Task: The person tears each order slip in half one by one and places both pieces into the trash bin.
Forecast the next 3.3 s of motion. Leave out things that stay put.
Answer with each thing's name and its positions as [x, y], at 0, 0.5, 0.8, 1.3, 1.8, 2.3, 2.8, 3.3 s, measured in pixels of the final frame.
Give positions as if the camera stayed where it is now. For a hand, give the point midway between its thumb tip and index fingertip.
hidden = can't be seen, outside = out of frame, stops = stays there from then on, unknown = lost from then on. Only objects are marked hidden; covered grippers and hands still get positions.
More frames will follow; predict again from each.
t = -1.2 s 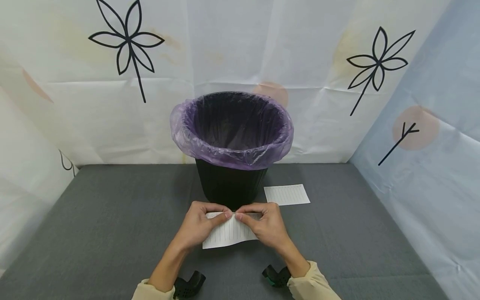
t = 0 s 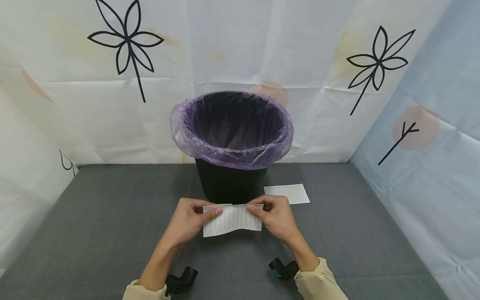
white lined order slip: [232, 218] [216, 215] [211, 212] [212, 215] [215, 214] [211, 199] [207, 175] [204, 145]
torn half of lined slip: hidden [246, 211] [248, 210] [252, 211] [252, 209] [261, 198] [267, 181] [271, 157]
left hand: [221, 212] [215, 206] [209, 202] [212, 206] [216, 205] [213, 190] [209, 163] [207, 132]
right hand: [245, 209] [248, 206] [252, 202] [254, 202] [255, 200] [262, 188] [270, 171] [272, 148]

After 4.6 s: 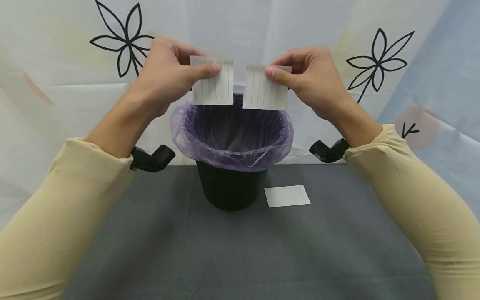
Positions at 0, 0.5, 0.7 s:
torn half of lined slip: [265, 88] [254, 79] [252, 80]
right hand: [264, 72] [250, 64] [248, 65]

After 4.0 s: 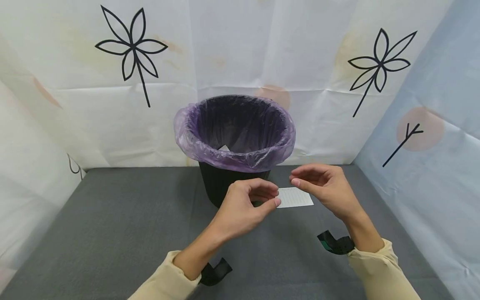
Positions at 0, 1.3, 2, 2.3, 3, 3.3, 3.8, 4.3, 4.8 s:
white lined order slip: [292, 197] [292, 197] [289, 196] [289, 197] [293, 198] [293, 199] [297, 205] [294, 211] [280, 214]
left hand: [279, 198] [275, 201] [275, 200] [276, 201] [277, 201] [277, 201] [277, 197] [281, 205] [270, 209]
right hand: [293, 180] [307, 185] [302, 189] [301, 193] [305, 195] [306, 194] [313, 199] [306, 203] [293, 207]

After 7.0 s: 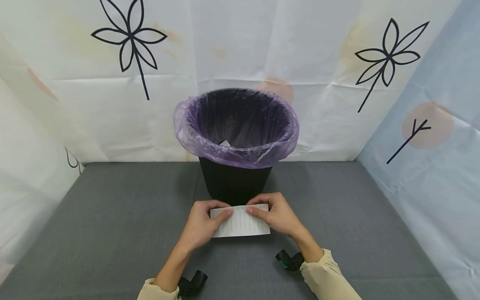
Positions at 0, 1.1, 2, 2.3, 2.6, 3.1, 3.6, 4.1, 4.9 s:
white lined order slip: [241, 222] [240, 224] [240, 226] [240, 227] [239, 228] [236, 228] [232, 225] [219, 218] [219, 219]
left hand: [231, 212] [236, 213] [235, 215] [235, 216] [234, 216] [233, 214] [229, 210] [220, 203] [223, 205]
right hand: [245, 210] [241, 213] [241, 214] [241, 215] [239, 216] [238, 214] [241, 210] [251, 202] [253, 200]

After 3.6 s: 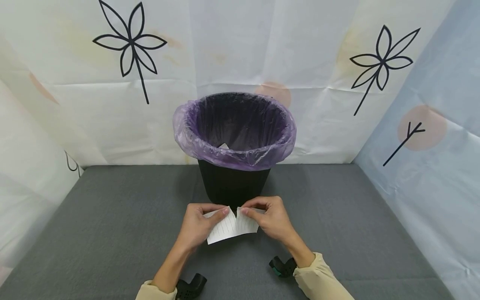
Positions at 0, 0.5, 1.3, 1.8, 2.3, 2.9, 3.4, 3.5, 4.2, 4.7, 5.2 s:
white lined order slip: [231, 227] [218, 220] [218, 221] [218, 211] [214, 190] [216, 159] [215, 127] [215, 120] [218, 92] [220, 89] [223, 86]
torn half of lined slip: hidden [250, 209] [256, 215] [262, 207] [275, 190] [281, 162] [278, 132] [277, 127] [265, 101] [260, 94] [258, 89]
left hand: [228, 212] [219, 205] [222, 207] [224, 195] [225, 174] [232, 143] [231, 108] [233, 101] [235, 74] [235, 70] [238, 67]
right hand: [240, 212] [249, 203] [252, 202] [256, 194] [267, 176] [269, 148] [264, 115] [263, 109] [249, 82] [244, 76] [244, 73]

